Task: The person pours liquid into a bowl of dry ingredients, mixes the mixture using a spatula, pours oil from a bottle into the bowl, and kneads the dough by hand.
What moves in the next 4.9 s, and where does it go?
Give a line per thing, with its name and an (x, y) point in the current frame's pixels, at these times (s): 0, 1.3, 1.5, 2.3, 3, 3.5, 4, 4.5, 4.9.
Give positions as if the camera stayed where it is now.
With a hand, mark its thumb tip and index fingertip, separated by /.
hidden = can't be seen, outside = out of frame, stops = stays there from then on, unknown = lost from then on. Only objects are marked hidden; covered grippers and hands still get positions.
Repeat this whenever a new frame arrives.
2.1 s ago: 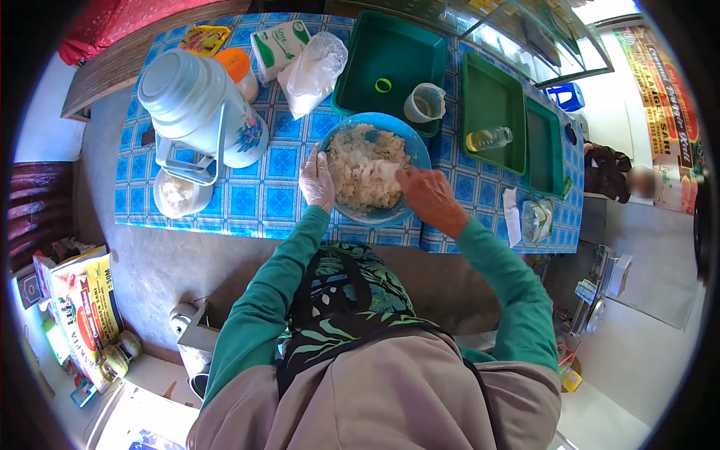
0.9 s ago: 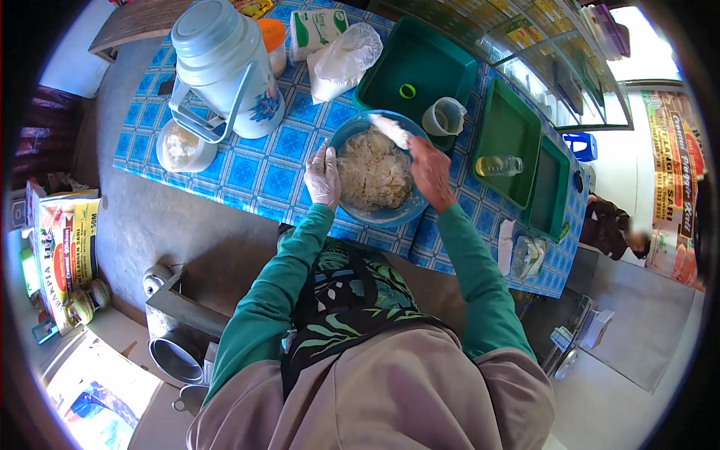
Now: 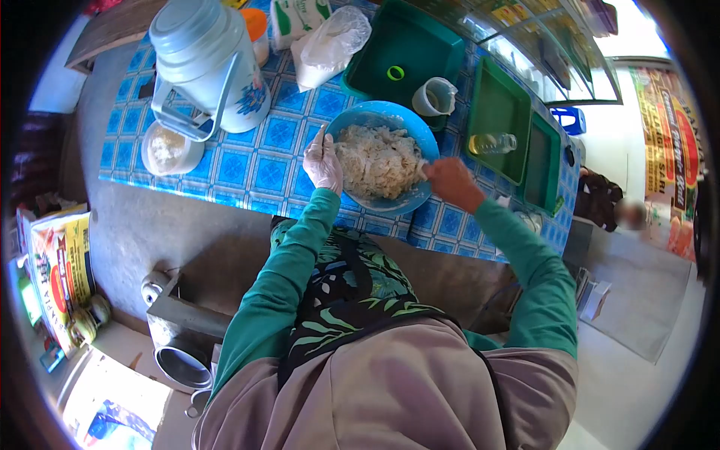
pink spatula: (423, 171) (422, 142) (431, 165) (408, 191) (426, 189) (429, 182) (388, 190) (356, 153) (404, 202)
left hand: (328, 134)/(322, 125) (335, 139)/(331, 125) (333, 138)/(330, 125) (334, 140)/(329, 127) (335, 139)/(331, 126) (339, 139)/(335, 126) (329, 132)/(333, 127) (336, 123)/(344, 117) (352, 108)/(356, 105)
right hand: (434, 181)/(432, 177) (440, 151)/(440, 150) (445, 172)/(444, 170) (420, 184)/(423, 184) (440, 178)/(442, 175) (441, 175)/(446, 172) (401, 193)/(403, 191) (354, 166)/(354, 171) (414, 197)/(422, 197)

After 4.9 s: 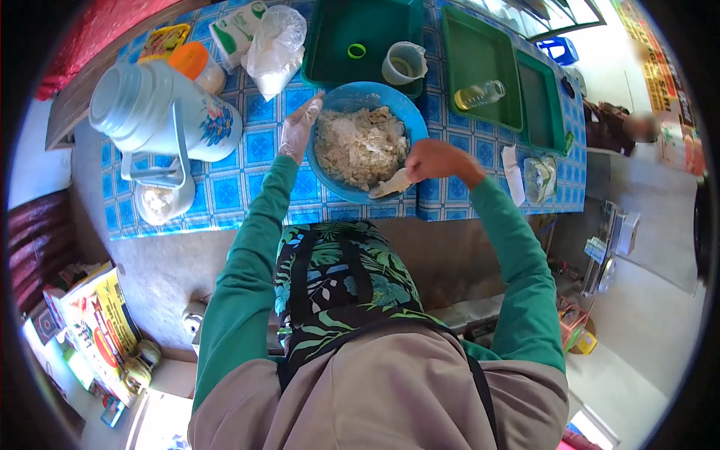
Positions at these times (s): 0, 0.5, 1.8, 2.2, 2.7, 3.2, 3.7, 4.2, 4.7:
pink spatula: (397, 182) (344, 123) (364, 179) (361, 105) (348, 189) (352, 115) (391, 138) (403, 153) (402, 120)
left hand: (315, 102)/(321, 98) (320, 101)/(326, 96) (335, 96)/(337, 90) (327, 102)/(332, 93) (343, 95)/(352, 82) (323, 107)/(332, 92) (342, 107)/(356, 75) (367, 109)/(393, 91) (327, 132)/(334, 93)
right hand: (405, 175)/(414, 172) (330, 133)/(329, 139) (375, 189)/(380, 190) (352, 119)/(349, 120) (359, 198)/(363, 197) (346, 116)/(343, 117) (389, 155)/(387, 161) (399, 173)/(394, 175) (404, 140)/(403, 138)

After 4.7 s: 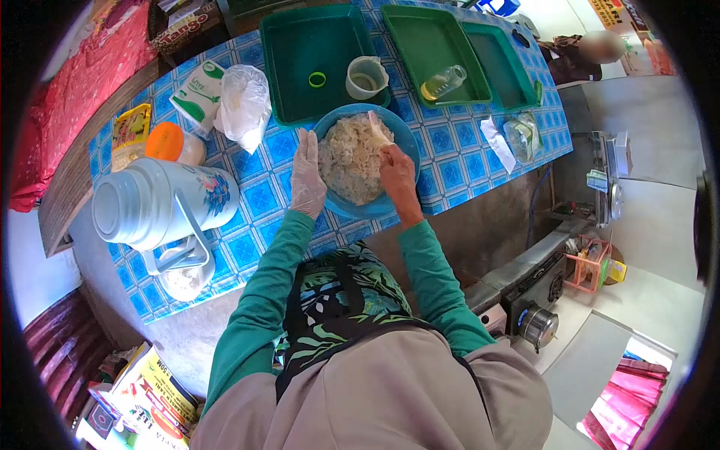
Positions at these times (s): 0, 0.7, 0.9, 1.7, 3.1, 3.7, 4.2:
blue mixing bowl with dough: (364, 161) (362, 161) (362, 162) (352, 166) (344, 169) stops
pink spatula: (381, 134) (365, 121) (354, 134) (327, 165) (365, 142) (359, 189) (363, 162)
left hand: (319, 168)/(313, 132) (315, 175)/(307, 135) (314, 172)/(303, 136) (294, 170)/(288, 145) (293, 192)/(279, 176) stops
right hand: (389, 152)/(388, 150) (378, 124)/(375, 127) (364, 150)/(359, 149) (349, 163)/(339, 165) (369, 141)/(374, 136) (353, 185)/(361, 191) (376, 153)/(379, 153)

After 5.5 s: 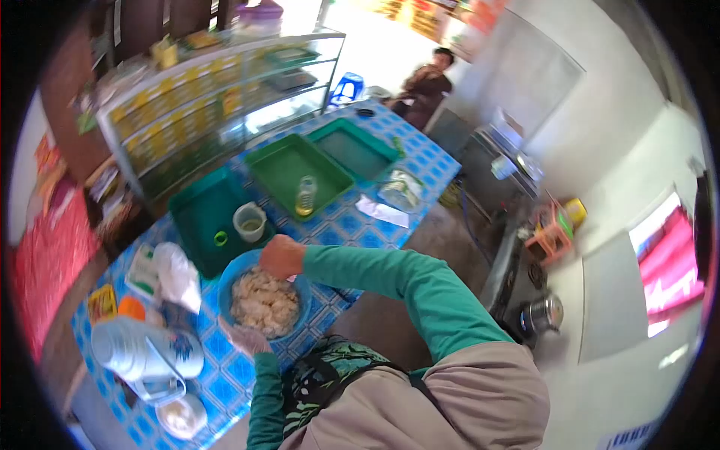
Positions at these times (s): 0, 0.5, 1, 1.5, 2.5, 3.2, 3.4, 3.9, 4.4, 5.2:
blue mixing bowl with dough: (264, 296) (263, 297) (265, 298) (267, 294) (258, 296) (261, 299) (260, 298) (254, 300) stops
pink spatula: (289, 278) (286, 283) (283, 288) (280, 293) (253, 298) (265, 266) (249, 270) (244, 318) (233, 307) (279, 276)
left hand: (234, 325)/(217, 317) (231, 323)/(216, 314) (234, 326)/(217, 315) (238, 320)/(221, 310) (230, 323)/(216, 312) (240, 323)/(223, 330) (260, 333)/(247, 340) (231, 331)/(223, 330) (235, 334)/(229, 336) (231, 329)/(220, 327)
right hand: (284, 275)/(281, 270) (291, 315)/(295, 313) (270, 315)/(273, 317) (291, 295)/(288, 298) (268, 307)/(270, 307) (287, 271)/(278, 268) (271, 271)/(260, 263) (248, 290)/(239, 309) (244, 288)/(231, 295) (283, 267)/(280, 266)

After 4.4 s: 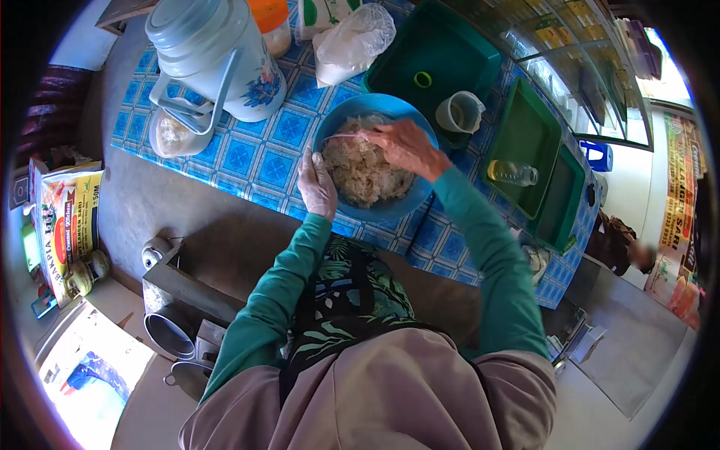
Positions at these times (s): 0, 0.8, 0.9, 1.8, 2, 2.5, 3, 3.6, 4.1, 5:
pink spatula: (352, 135) (418, 183) (422, 163) (432, 157) (405, 195) (425, 180) (343, 172) (421, 193) (345, 175) hidden
left hand: (318, 154)/(311, 143) (322, 144)/(316, 128) (322, 145)/(317, 128) (325, 141)/(319, 125) (324, 140)/(319, 124) (324, 139)/(321, 124) (323, 137)/(322, 127) (315, 155)/(310, 144) (318, 159)/(313, 148) (322, 159)/(309, 146)
right hand: (384, 141)/(367, 127) (432, 185)/(432, 180) (431, 156)/(432, 153) (431, 148)/(429, 147) (414, 176)/(417, 169) (427, 171)/(429, 164) (343, 171)/(352, 179) (426, 179)/(429, 178) (349, 173)/(348, 170) (359, 183)/(359, 175)

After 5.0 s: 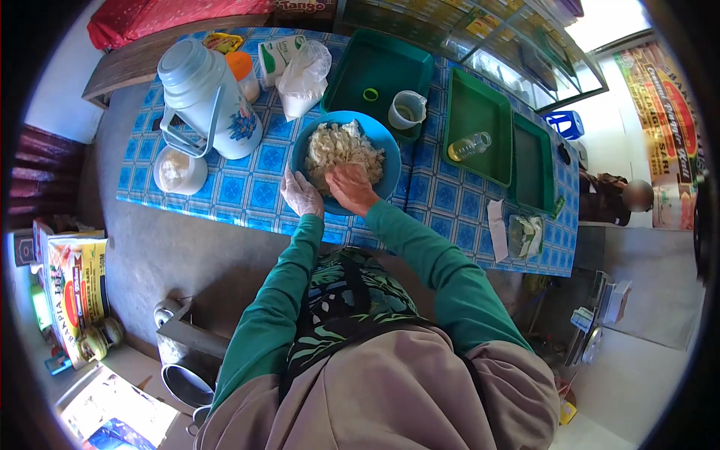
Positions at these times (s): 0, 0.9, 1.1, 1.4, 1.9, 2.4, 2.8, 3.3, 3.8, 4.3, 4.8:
pink spatula: hidden (373, 160) (348, 160) (363, 185) (363, 185) (363, 185) (363, 185) (363, 185) (361, 181) (359, 176) (357, 171)
clear plastic measuring cup: (407, 110) (407, 110) (407, 110) (407, 110) (407, 110) (407, 110) (417, 110) (412, 97) (338, 154) (312, 155) (309, 156)
left hand: (298, 171)/(287, 164) (299, 170)/(288, 160) (301, 175)/(289, 166) (297, 171)/(288, 162) (303, 160)/(291, 149) (406, 130)/(393, 76) (418, 124)/(423, 73) (411, 111)/(415, 50) (353, 183)/(317, 105) (328, 175)/(294, 130) (311, 177)/(294, 126)
right hand: (333, 183)/(331, 177) (379, 166)/(382, 168) (352, 172)/(353, 170) (406, 168)/(409, 166) (387, 143)/(391, 146) (370, 175)/(375, 162) (380, 179)/(385, 163) (401, 156)/(407, 147) (359, 156)/(347, 144) (345, 160)/(345, 154) (371, 180)/(371, 180)

